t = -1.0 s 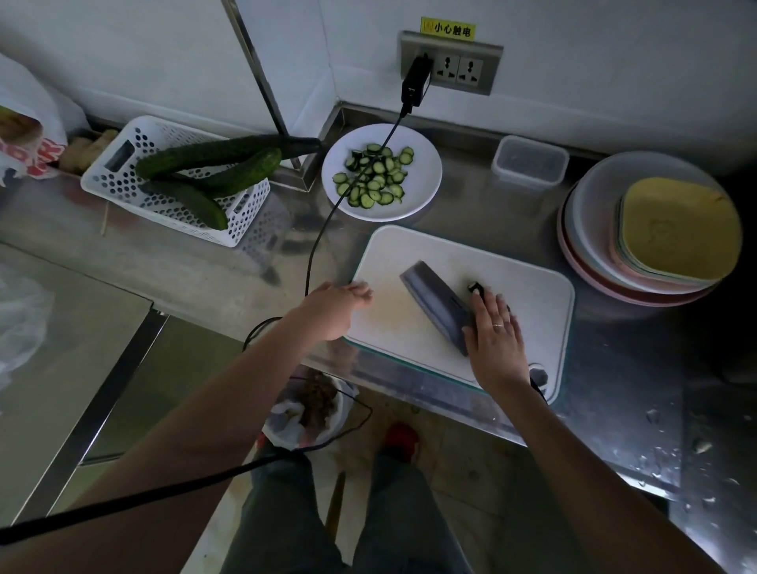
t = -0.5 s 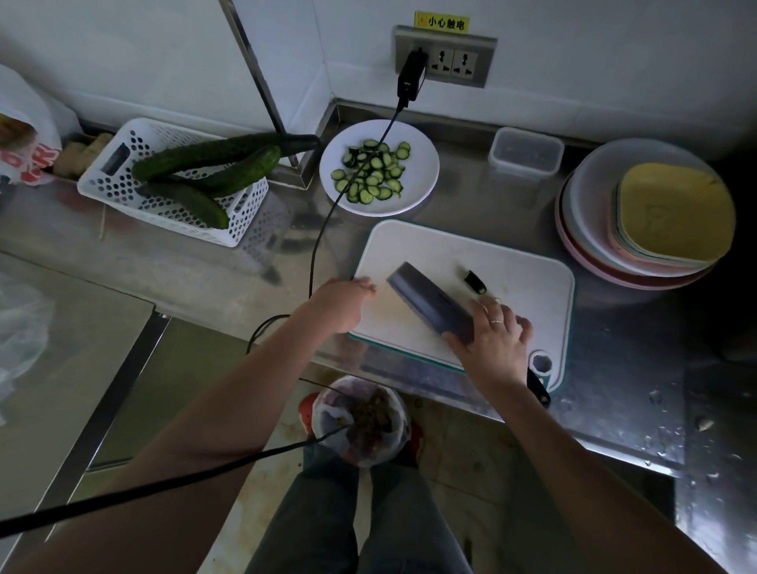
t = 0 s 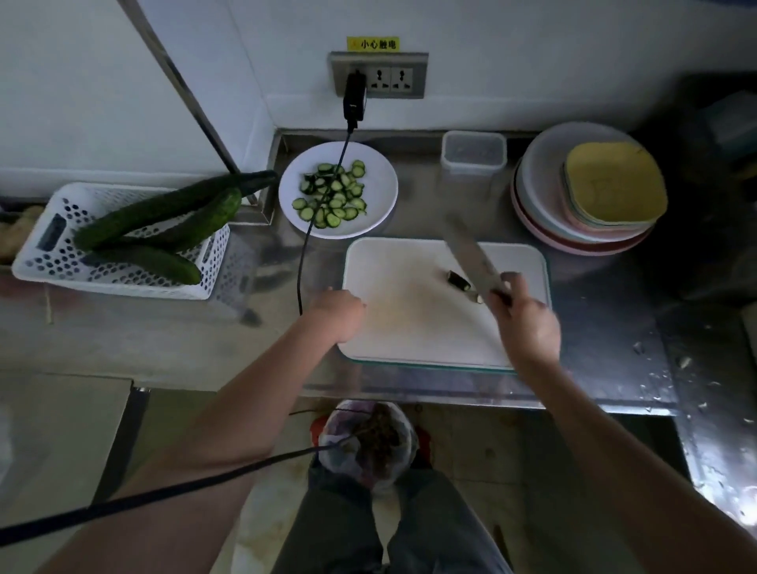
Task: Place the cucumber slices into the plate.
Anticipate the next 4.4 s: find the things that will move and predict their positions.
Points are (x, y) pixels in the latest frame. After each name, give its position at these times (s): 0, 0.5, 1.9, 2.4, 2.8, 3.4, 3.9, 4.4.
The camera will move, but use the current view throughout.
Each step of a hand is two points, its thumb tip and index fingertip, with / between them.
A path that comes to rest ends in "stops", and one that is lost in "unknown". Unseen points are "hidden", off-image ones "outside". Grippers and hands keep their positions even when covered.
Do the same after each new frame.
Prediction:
steel cleaver: (477, 265) (463, 290) (470, 300) (481, 408) (479, 304) (502, 285) (512, 292) (498, 285)
small round cucumber slice: (474, 296) (467, 305) (456, 329) hidden hidden hidden hidden hidden
left hand: (344, 310)/(358, 306) (344, 309)/(364, 298) (363, 325)/(335, 318) (350, 330)/(334, 325) (340, 333)/(334, 328) (345, 313)/(343, 294) (341, 307)/(343, 304) (343, 286)/(330, 290)
right hand: (493, 293)/(503, 286) (490, 309)/(487, 305) (500, 319)/(494, 311) (508, 434)/(485, 408) (502, 325)/(505, 325) (529, 326)/(516, 295) (534, 317)/(560, 291) (515, 318)/(551, 291)

